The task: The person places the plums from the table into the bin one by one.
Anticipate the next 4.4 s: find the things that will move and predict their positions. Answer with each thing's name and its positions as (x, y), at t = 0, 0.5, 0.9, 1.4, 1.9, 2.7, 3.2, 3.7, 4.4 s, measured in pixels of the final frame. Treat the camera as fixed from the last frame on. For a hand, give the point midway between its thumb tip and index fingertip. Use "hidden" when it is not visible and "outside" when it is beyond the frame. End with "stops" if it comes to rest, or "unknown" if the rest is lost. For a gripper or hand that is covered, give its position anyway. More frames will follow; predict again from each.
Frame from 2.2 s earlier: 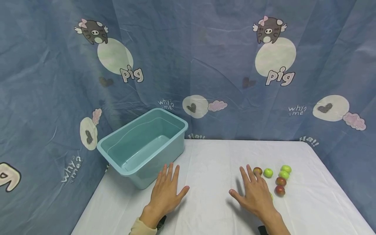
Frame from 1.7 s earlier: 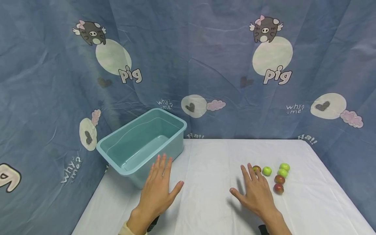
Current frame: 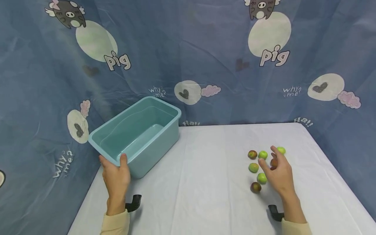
teal plastic bin: (137, 136) (138, 136) (141, 139) (153, 146) (161, 152) (168, 160) (171, 162) (177, 164) (183, 166)
green plum: (262, 178) (262, 178) (262, 178) (262, 178) (263, 177) (264, 177) (261, 169) (254, 160) (235, 154)
left hand: (107, 153) (105, 155) (102, 158) (106, 161) (112, 163) (116, 169) (119, 170) (123, 170) (129, 172)
right hand: (259, 152) (262, 160) (260, 168) (257, 172) (255, 175) (255, 176) (252, 168) (246, 159) (228, 154)

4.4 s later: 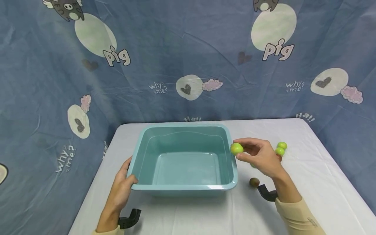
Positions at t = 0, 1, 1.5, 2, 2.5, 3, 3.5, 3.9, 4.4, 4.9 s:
green plum: (237, 149) (218, 173) stops
right hand: (230, 149) (221, 144) (231, 140) (245, 141) (254, 150) (256, 160) (256, 168) (255, 171) (253, 174) (247, 178)

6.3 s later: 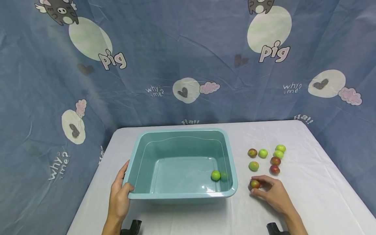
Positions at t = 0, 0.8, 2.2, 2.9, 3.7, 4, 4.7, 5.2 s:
dark red-green plum: (255, 185) (257, 177) (249, 147) (236, 141) (222, 140) (164, 164) stops
right hand: (244, 183) (247, 176) (239, 148) (228, 142) (215, 142) (215, 142) (222, 141) (231, 142)

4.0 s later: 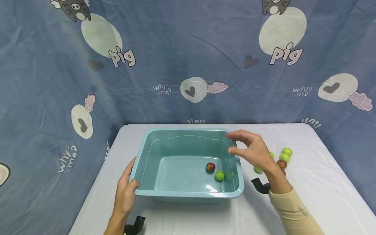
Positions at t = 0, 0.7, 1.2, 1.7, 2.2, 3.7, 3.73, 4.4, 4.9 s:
right hand: (222, 143) (230, 143) (239, 144) (249, 144) (254, 148) (253, 159) (253, 159) (252, 163) (252, 165)

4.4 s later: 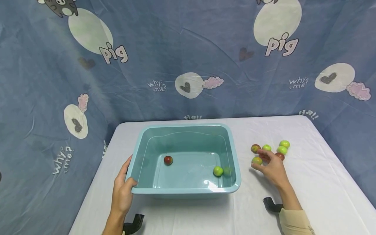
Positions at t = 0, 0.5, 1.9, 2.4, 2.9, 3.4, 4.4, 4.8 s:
green plum with an orange blush: (257, 162) (257, 161) (258, 154) (257, 150) (256, 143) (248, 137) (231, 130) (225, 130)
right hand: (249, 157) (249, 159) (249, 151) (249, 147) (248, 141) (240, 135) (224, 130) (217, 130)

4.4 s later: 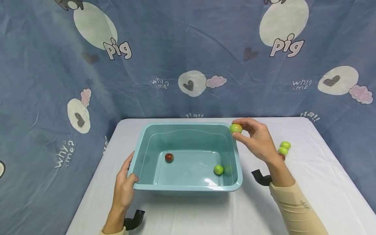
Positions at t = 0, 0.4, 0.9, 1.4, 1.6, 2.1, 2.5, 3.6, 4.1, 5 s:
green plum with an orange blush: (236, 129) (230, 128) (172, 181) stops
right hand: (227, 129) (221, 129) (219, 129) (222, 129) (225, 129) (238, 129) (250, 131) (275, 141) (276, 148) (274, 157)

